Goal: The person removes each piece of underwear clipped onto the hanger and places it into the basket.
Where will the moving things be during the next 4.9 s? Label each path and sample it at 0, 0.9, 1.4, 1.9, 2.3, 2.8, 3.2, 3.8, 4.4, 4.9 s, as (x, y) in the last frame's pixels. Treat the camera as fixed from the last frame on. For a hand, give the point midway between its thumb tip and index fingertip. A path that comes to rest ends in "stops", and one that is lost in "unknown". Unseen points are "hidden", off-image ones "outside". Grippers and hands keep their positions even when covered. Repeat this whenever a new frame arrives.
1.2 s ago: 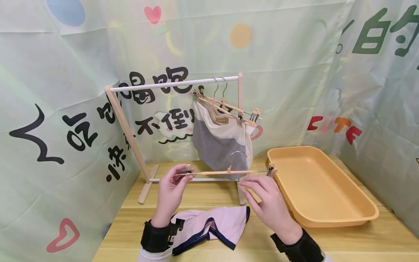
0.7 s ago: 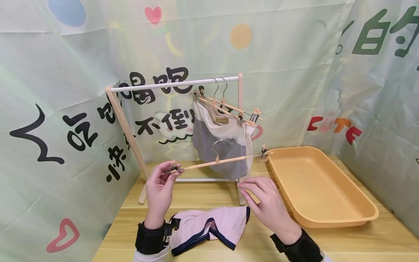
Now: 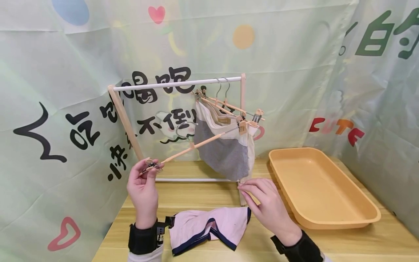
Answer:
wooden clip hanger: (193, 148) (171, 138) (164, 137) (162, 136) (161, 137) (161, 139) (160, 139) (159, 140) stops
left hand: (155, 164) (141, 162) (137, 163) (135, 163) (136, 164) (138, 163) (137, 163) (136, 163) (132, 164) (136, 163)

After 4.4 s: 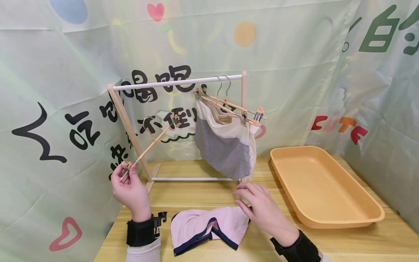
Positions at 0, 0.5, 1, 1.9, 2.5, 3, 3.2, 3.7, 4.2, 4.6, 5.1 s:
wooden clip hanger: (155, 141) (157, 142) (161, 141) (149, 127) (142, 112) (138, 105) (137, 104) (135, 107) (135, 111) stops
left hand: (132, 164) (136, 163) (141, 162) (128, 145) (119, 125) (115, 117) (113, 115) (111, 117) (111, 120) stops

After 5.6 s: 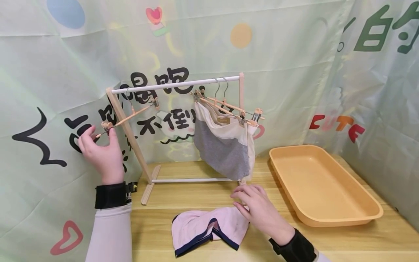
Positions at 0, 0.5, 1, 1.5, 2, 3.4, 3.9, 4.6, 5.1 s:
left hand: (105, 127) (105, 135) (122, 138) (141, 141) (157, 146) (189, 170) (195, 174) (201, 178) (201, 180)
right hand: (236, 202) (236, 202) (236, 202) (236, 202) (236, 202) (236, 203) (236, 203) (234, 205) (229, 208)

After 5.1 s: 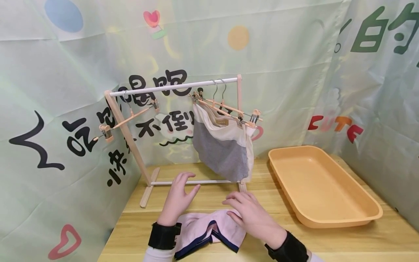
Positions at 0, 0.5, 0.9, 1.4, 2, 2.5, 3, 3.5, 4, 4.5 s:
right hand: (229, 210) (226, 212) (225, 214) (220, 221) (222, 221) (221, 221) (219, 228) (218, 230) (217, 233) (218, 234)

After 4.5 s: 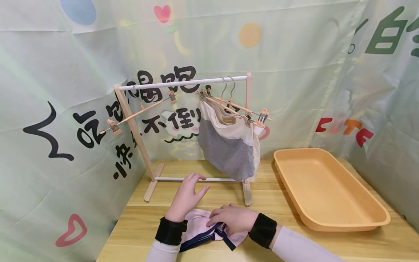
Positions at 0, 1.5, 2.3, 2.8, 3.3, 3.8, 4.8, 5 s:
pink underwear with navy trim: (212, 228) (217, 217) (231, 203) (242, 195) (262, 183) (287, 171) (312, 165) (315, 167)
right hand: (221, 232) (221, 219) (238, 200) (253, 192) (276, 181) (301, 167) (326, 157) (325, 157)

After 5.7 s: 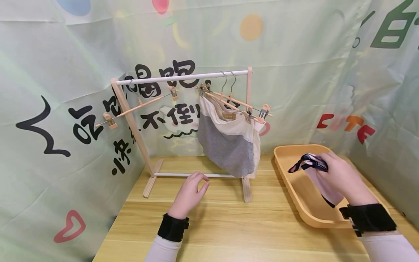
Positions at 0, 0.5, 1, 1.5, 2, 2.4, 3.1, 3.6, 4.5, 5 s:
pink underwear with navy trim: (318, 175) (318, 185) (317, 189) (316, 193) stops
left hand: (212, 183) (212, 184) (212, 184) (212, 184) (212, 184) (213, 185) (214, 185) (214, 185) (217, 186) (221, 187)
right hand: (322, 164) (318, 175) (317, 180) (318, 185) (316, 186) (312, 181) (298, 175) (288, 175) (274, 174) (272, 177)

